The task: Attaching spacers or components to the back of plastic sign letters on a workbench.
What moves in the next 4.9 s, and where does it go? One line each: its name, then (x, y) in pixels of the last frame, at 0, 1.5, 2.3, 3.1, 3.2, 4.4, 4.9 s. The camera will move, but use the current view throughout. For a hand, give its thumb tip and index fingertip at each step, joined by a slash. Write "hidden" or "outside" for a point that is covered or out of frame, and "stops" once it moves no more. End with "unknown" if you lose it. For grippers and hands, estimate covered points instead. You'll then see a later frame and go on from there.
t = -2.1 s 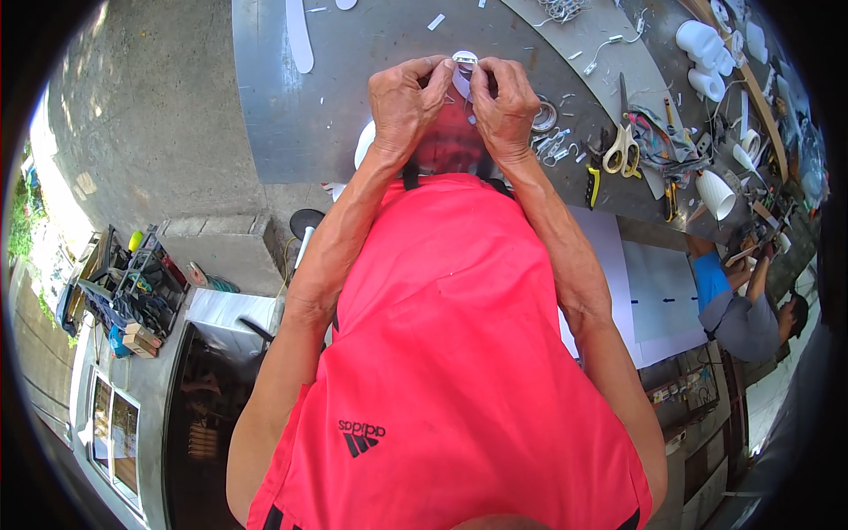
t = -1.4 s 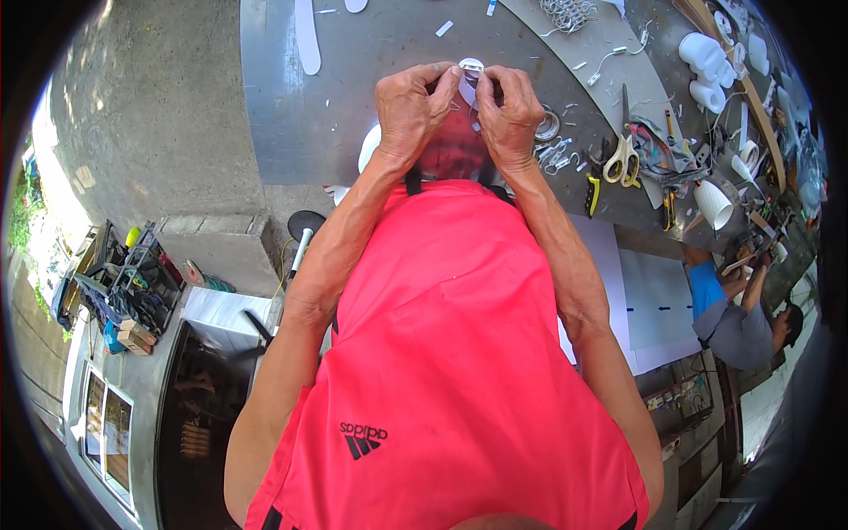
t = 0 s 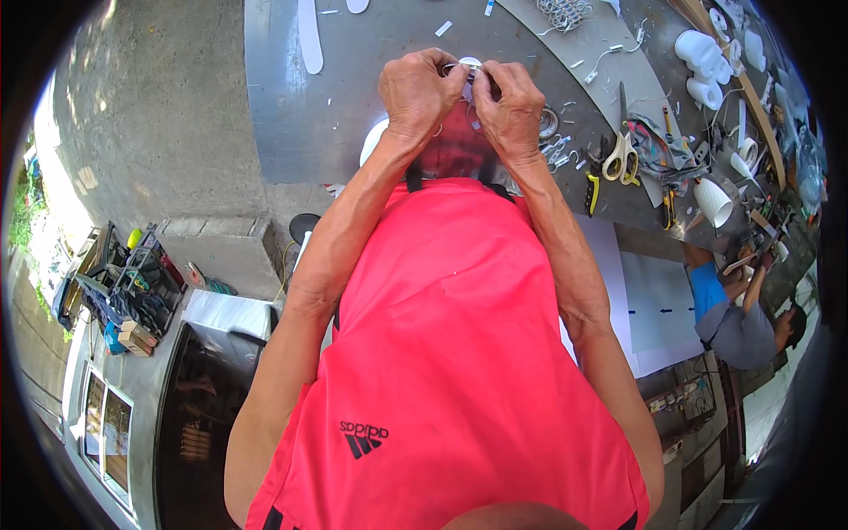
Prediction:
flat white C-shaped letter backing with LED wires: (470, 82) (491, 69) (500, 63) (498, 124) (507, 138) (518, 113) (534, 147)
deep white C-shaped plastic letter shell: (372, 140) (391, 131) (412, 119) (451, 168) (448, 168) (452, 147) (456, 152)
left hand: (463, 64)/(451, 64) (392, 106)/(403, 83) (418, 94)/(431, 57) (466, 142)/(480, 111) (464, 141)/(476, 109) (460, 108)/(479, 87) (463, 126)/(460, 77)
right hand: (480, 74)/(484, 71) (505, 86)/(513, 68) (511, 84)/(513, 63) (513, 137)/(512, 129) (514, 145)/(521, 138) (571, 89)/(527, 84) (527, 165)/(535, 135)

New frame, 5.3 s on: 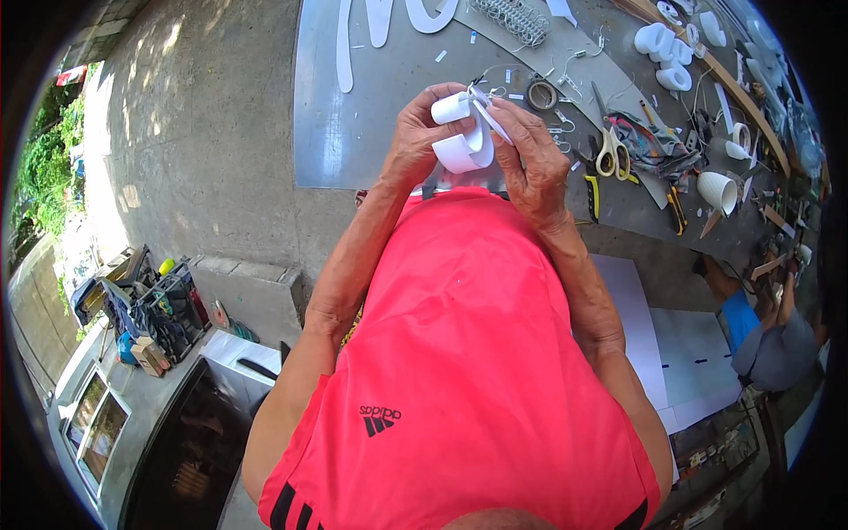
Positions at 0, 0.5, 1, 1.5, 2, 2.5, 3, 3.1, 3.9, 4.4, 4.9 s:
flat white C-shaped letter backing with LED wires: (490, 121) (497, 134) (503, 141) (515, 126) (483, 138) (490, 145) (490, 141) (488, 144) (489, 166) stops
deep white C-shaped plastic letter shell: (461, 134) (466, 136) (474, 144) (454, 145) (452, 149) (467, 153) (471, 152) (472, 153) (463, 170) (473, 167) (473, 167)
left hand: (469, 118)/(463, 92) (476, 127)/(480, 89) (489, 138)/(495, 94) (477, 135)/(470, 106) (465, 137)/(465, 113) (476, 140)/(472, 109) (477, 136)/(475, 104) (476, 142)/(480, 106) (476, 151)/(488, 125) (488, 168)/(499, 134) (484, 179)/(501, 134)
right hand: (493, 138)/(493, 108) (484, 175)/(480, 135) (495, 183)/(489, 150) (531, 147)/(508, 121) (488, 180)/(484, 143) (486, 194)/(487, 156) (485, 196)/(485, 156) (484, 193)/(484, 155) (487, 185)/(494, 149) (497, 180)/(506, 138) (494, 179)/(505, 135)

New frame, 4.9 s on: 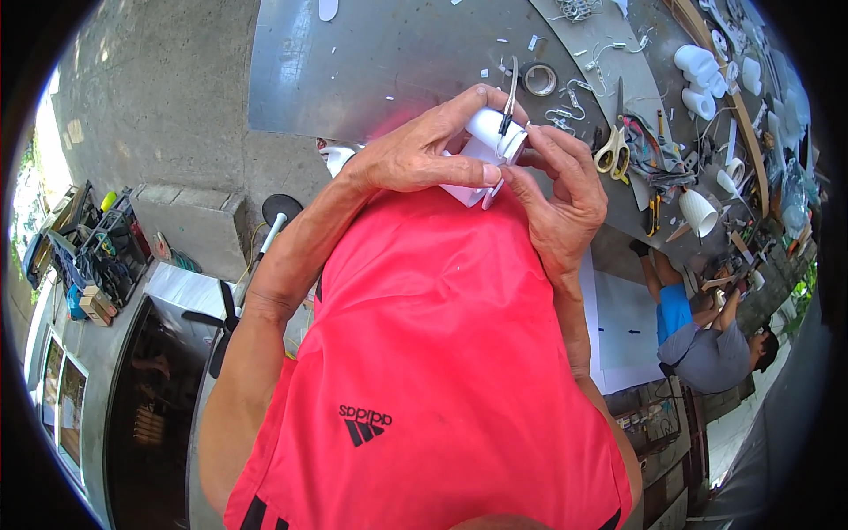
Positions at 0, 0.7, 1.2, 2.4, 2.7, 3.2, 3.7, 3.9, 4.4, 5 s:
deep white C-shaped plastic letter shell: (481, 155) (477, 154) (484, 145) (473, 161) (478, 162) (469, 176) (467, 170) (468, 170) (479, 135) (489, 120)
left hand: (497, 179)/(520, 118) (499, 165)/(520, 112) (502, 102)/(525, 103) (484, 171)/(499, 120) (478, 161)/(480, 151) (490, 153)/(496, 141) (489, 136)/(492, 128) (492, 141)/(497, 132) (481, 175)/(497, 160) (492, 183)/(509, 148)
right hand: (499, 170)/(530, 129) (503, 161)/(531, 122) (509, 141)/(533, 110) (492, 169)/(520, 129) (493, 169)/(522, 130) (488, 173)/(520, 133) (491, 171)/(521, 128) (493, 167)/(521, 126) (513, 157)/(532, 117) (510, 152)/(543, 114)

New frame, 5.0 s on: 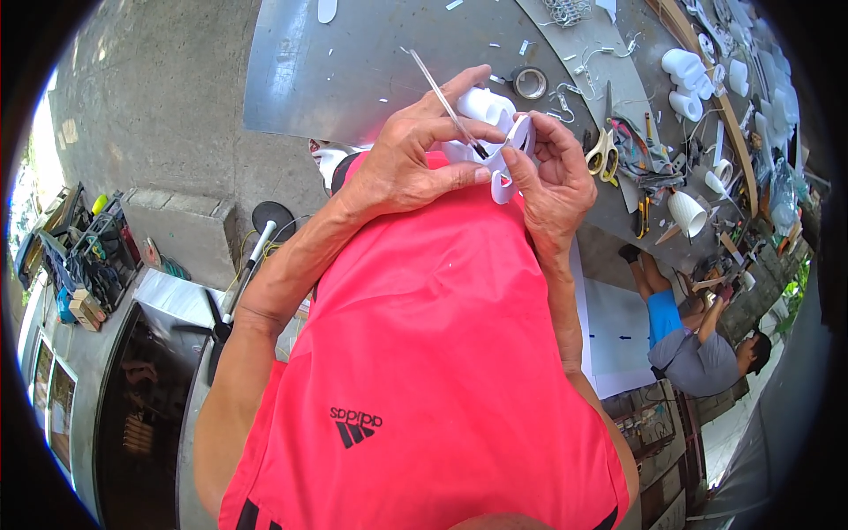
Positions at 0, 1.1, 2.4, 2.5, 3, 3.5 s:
flat white C-shaped letter backing with LED wires: (510, 159) (496, 134) (500, 123) (505, 122) (517, 138) (538, 151)
deep white C-shaped plastic letter shell: (481, 119) (466, 111) (488, 68) (493, 70) (495, 85) (501, 128)
left hand: (484, 181)/(501, 146) (451, 76)/(456, 61) (495, 81)/(466, 43) (499, 82)/(474, 39) (496, 82)/(504, 52) (516, 152)/(520, 68)
right hand: (502, 150)/(534, 113) (487, 126)/(504, 101) (494, 114)/(498, 91) (499, 114)/(501, 91) (512, 136)/(513, 103) (519, 149)/(567, 112)

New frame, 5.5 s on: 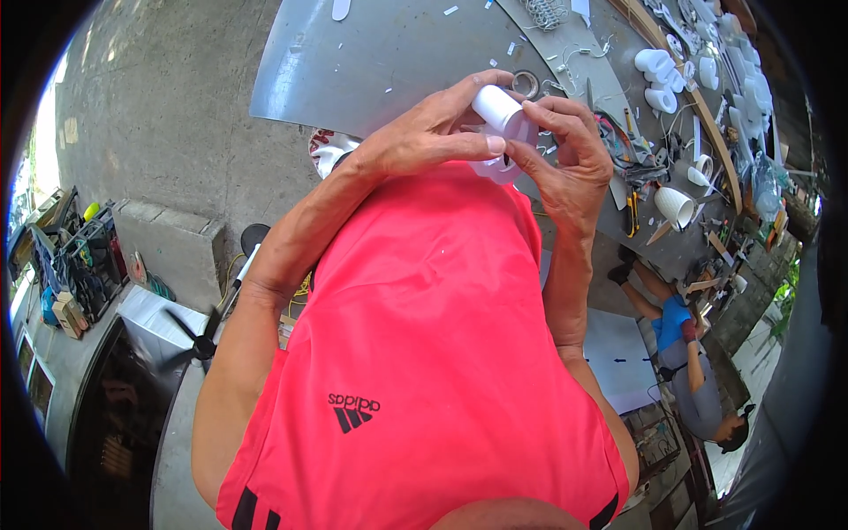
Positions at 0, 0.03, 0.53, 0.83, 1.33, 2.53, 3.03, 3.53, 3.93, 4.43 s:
flat white C-shaped letter backing with LED wires: (517, 143) (517, 143) (509, 148) (512, 176) (507, 190) (498, 92) (447, 64) (441, 62) (440, 64) (476, 57)
deep white C-shaped plastic letter shell: (494, 125) (493, 124) (489, 130) (500, 141) (493, 162) (387, 59) (350, 48) (347, 56) stops
left hand: (502, 137)/(509, 81) (503, 142)/(511, 85) (497, 148)/(515, 101) (498, 185)/(536, 112) (497, 199)/(542, 120) (398, 42)/(387, 29) (372, 42)/(358, 17) (410, 50)/(414, 39) (405, 58)/(412, 45) (434, 62)/(419, 44)
right hand: (506, 145)/(530, 105) (505, 147)/(528, 107) (498, 150)/(516, 115) (505, 178)/(540, 137) (503, 188)/(534, 148) (510, 75)/(513, 52) (490, 54)/(485, 44) (434, 85)/(440, 59) (435, 85)/(440, 66) (496, 45)/(490, 45)

